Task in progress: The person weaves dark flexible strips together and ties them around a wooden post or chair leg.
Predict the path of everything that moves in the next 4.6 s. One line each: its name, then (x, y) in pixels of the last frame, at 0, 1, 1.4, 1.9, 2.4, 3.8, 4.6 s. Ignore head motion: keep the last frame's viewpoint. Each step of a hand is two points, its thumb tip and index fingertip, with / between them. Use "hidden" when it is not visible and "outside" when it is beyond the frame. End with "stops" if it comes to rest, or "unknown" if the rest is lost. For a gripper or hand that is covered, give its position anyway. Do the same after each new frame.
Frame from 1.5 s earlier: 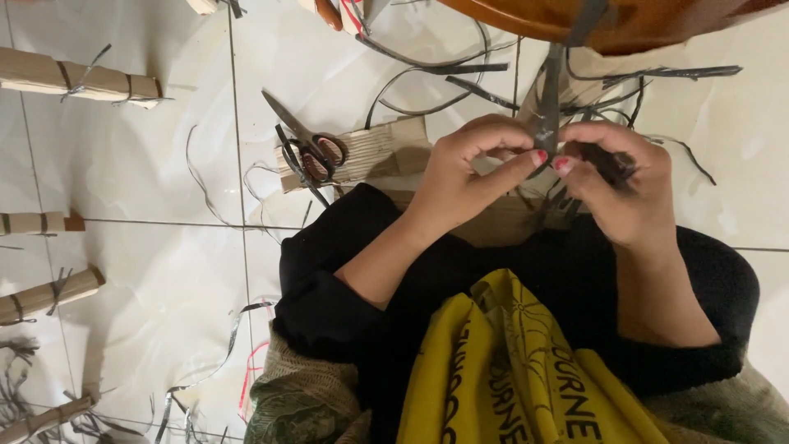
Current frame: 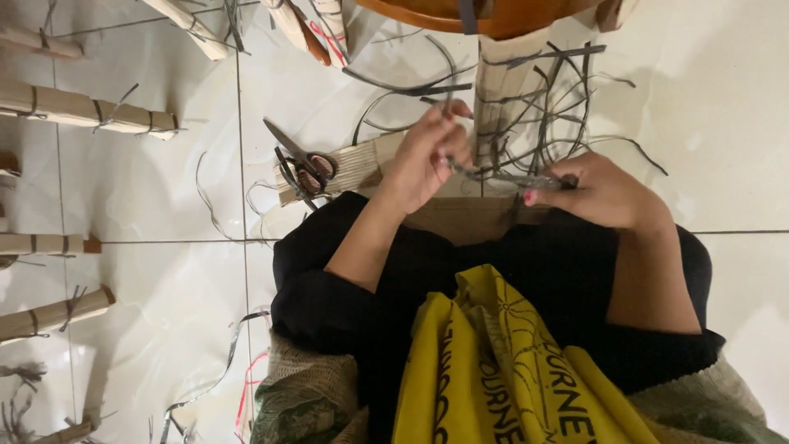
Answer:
dark grey plastic strip: (512, 180) (530, 145) (536, 163) (543, 167) (535, 157) (549, 174) (539, 170)
left hand: (453, 124)/(466, 118) (510, 184)/(501, 158) (525, 171)/(527, 125) (530, 169)/(537, 158) (496, 153)/(504, 144) (525, 187)/(530, 182) (530, 172)/(537, 162)
right hand: (528, 200)/(528, 202) (561, 137)/(570, 120) (523, 190)/(546, 143) (538, 178)/(543, 161) (544, 191)/(538, 172) (556, 182)/(559, 165) (528, 182)/(524, 182)

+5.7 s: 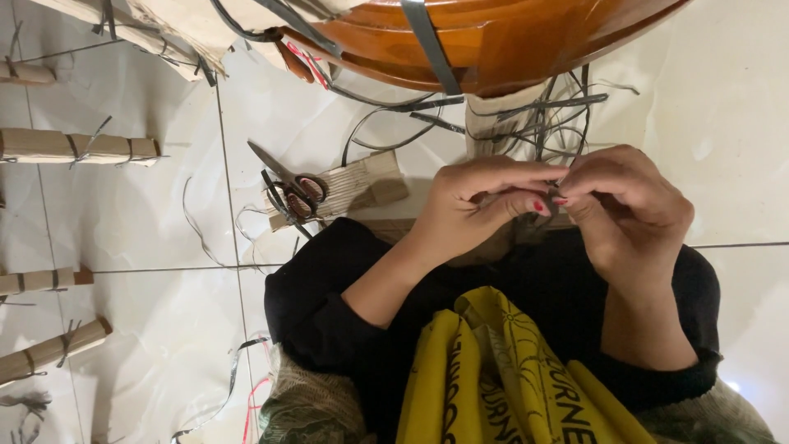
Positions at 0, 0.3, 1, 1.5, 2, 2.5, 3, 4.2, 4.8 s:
dark grey plastic strip: (552, 195) (555, 189) (552, 185) (544, 180) (530, 182) (542, 202) (510, 194) (533, 192) hidden
left hand: (544, 207)/(560, 171) (548, 208)/(553, 193) (542, 196)/(548, 152) (542, 193)/(540, 142) (520, 169)/(516, 142) (488, 153)/(510, 148) (472, 171)/(512, 144) (516, 238)/(504, 232) (428, 180)/(429, 176)
right hand: (563, 183)/(562, 190) (562, 188)/(565, 184) (555, 195)/(560, 175) (546, 196)/(550, 189) (569, 193)/(570, 188) (600, 221)/(587, 225) (527, 246)/(507, 203) (573, 186)/(581, 170) (492, 239)/(508, 234)

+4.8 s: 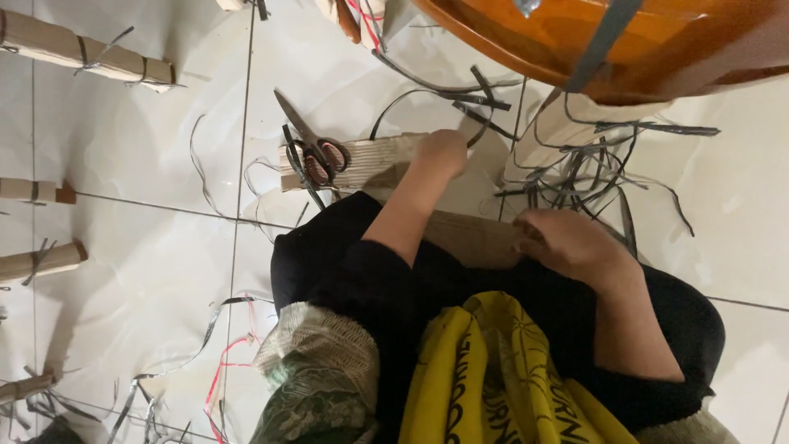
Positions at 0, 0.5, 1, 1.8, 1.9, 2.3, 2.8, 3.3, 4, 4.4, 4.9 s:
dark grey plastic strip: (485, 122) (559, 242) (588, 236) (664, 214) (665, 214) (662, 221) (654, 216) (659, 212) (643, 203) (644, 201) (632, 196)
left hand: (450, 167)/(451, 163) (525, 215)/(548, 213) (569, 198)/(567, 192) (572, 212)/(584, 204) (574, 215)/(586, 203) (582, 222)/(577, 225) (575, 220)/(583, 214) (571, 209)/(551, 212) (560, 195)/(541, 211) (556, 193)/(539, 211) (562, 195)/(552, 200)
right hand: (510, 239)/(525, 238) (533, 201)/(536, 180) (508, 255)/(496, 263) (587, 206)/(597, 198) (587, 203)/(599, 198) (585, 199)/(587, 200) (588, 195)/(587, 194) (577, 217)/(587, 189) (577, 194)/(583, 193) (576, 191)/(582, 195) (588, 192)/(585, 196)

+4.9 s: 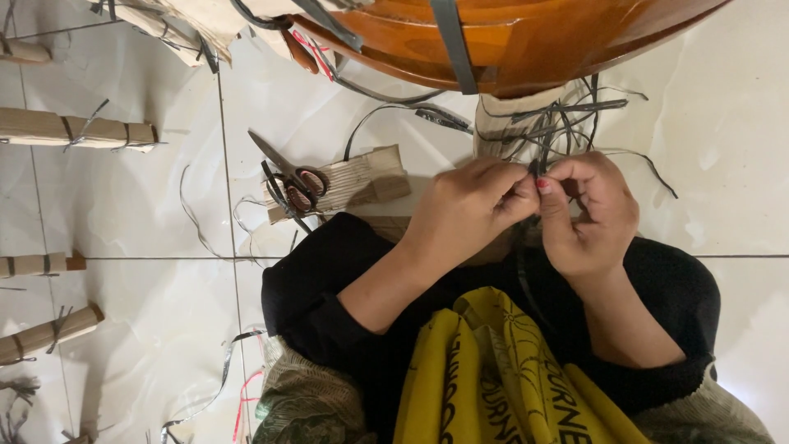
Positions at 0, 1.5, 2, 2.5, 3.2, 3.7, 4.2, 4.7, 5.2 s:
dark grey plastic strip: (538, 175) (554, 182) (556, 178) (556, 175) (564, 185) (559, 190) (508, 182) (514, 312) (573, 127)
left hand: (529, 180)/(520, 186) (550, 193)/(577, 154) (549, 192)/(563, 160) (545, 188)/(551, 163) (527, 170)/(516, 175) (488, 229)/(483, 234) (490, 181)/(518, 202) (494, 316)/(487, 331) (540, 178)/(560, 195)
right hand: (554, 171)/(552, 176) (566, 175)/(569, 179) (559, 178)/(570, 175) (564, 171)/(571, 173) (614, 150)/(611, 154) (665, 127)/(661, 130) (532, 159)/(538, 188) (561, 125)/(570, 154) (583, 161)/(591, 155)

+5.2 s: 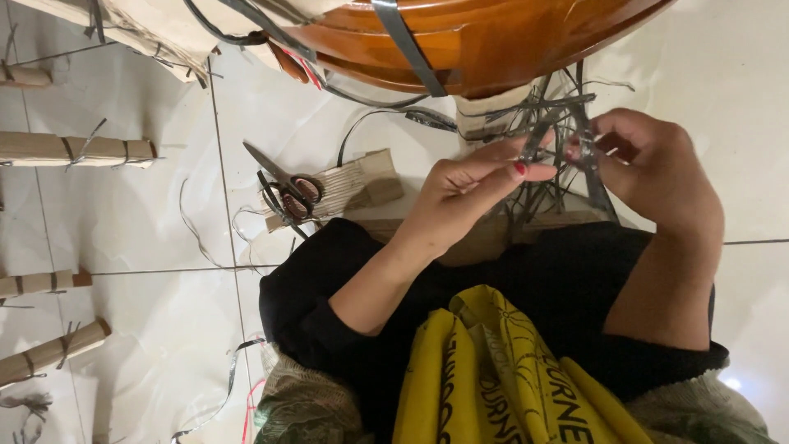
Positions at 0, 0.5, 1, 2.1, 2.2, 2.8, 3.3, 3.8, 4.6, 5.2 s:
dark grey plastic strip: (555, 123) (512, 192) (505, 173) (525, 195) (532, 183) (543, 176) (545, 172) (548, 176) (546, 180) (539, 176)
left hand: (521, 175)/(543, 191) (521, 174)/(548, 173) (507, 165)/(505, 169) (521, 184)/(549, 164) (520, 186)/(543, 163) (518, 177)/(536, 154) (522, 179)/(540, 155) (536, 190)/(546, 162) (527, 187)/(527, 166) (526, 194)/(515, 147)
right hand: (570, 156)/(577, 150) (508, 194)/(511, 192) (519, 210)/(524, 206) (511, 227)/(509, 232) (515, 226)/(503, 211) (542, 184)/(559, 158) (552, 168)/(554, 160) (552, 166)/(559, 164) (552, 180)/(554, 174) (543, 179)/(550, 180)

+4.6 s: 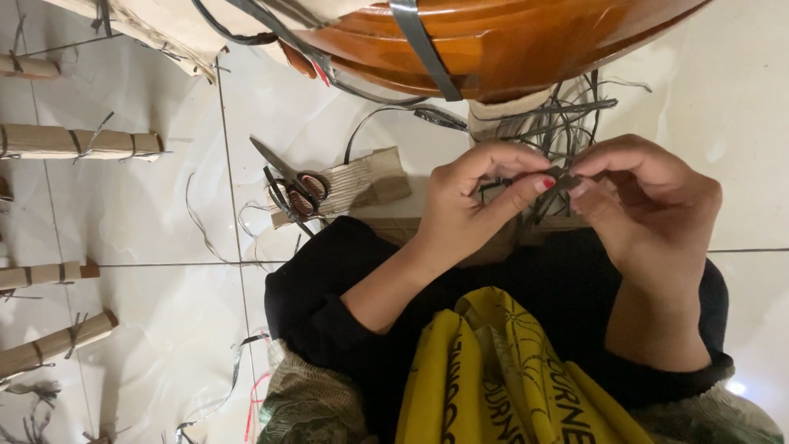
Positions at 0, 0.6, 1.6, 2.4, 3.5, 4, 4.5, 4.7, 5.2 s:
dark grey plastic strip: (563, 179) (555, 175) (560, 185) (557, 198) (549, 185) (536, 155) (549, 180) (540, 183) (558, 164)
left hand: (544, 186)/(544, 164) (541, 193)/(532, 144) (514, 168)/(523, 145) (528, 186)/(537, 211) (512, 218)/(506, 207) (536, 226)/(566, 154) (513, 205)/(539, 169) (517, 225)/(520, 208) (521, 233)/(504, 219)
right hand: (569, 179)/(572, 173) (559, 178)/(567, 179) (618, 125)/(616, 135) (527, 258)/(528, 255) (658, 238)/(617, 228) (577, 158)/(595, 117) (568, 180)/(579, 124) (542, 197)/(558, 189) (460, 194)/(452, 167)

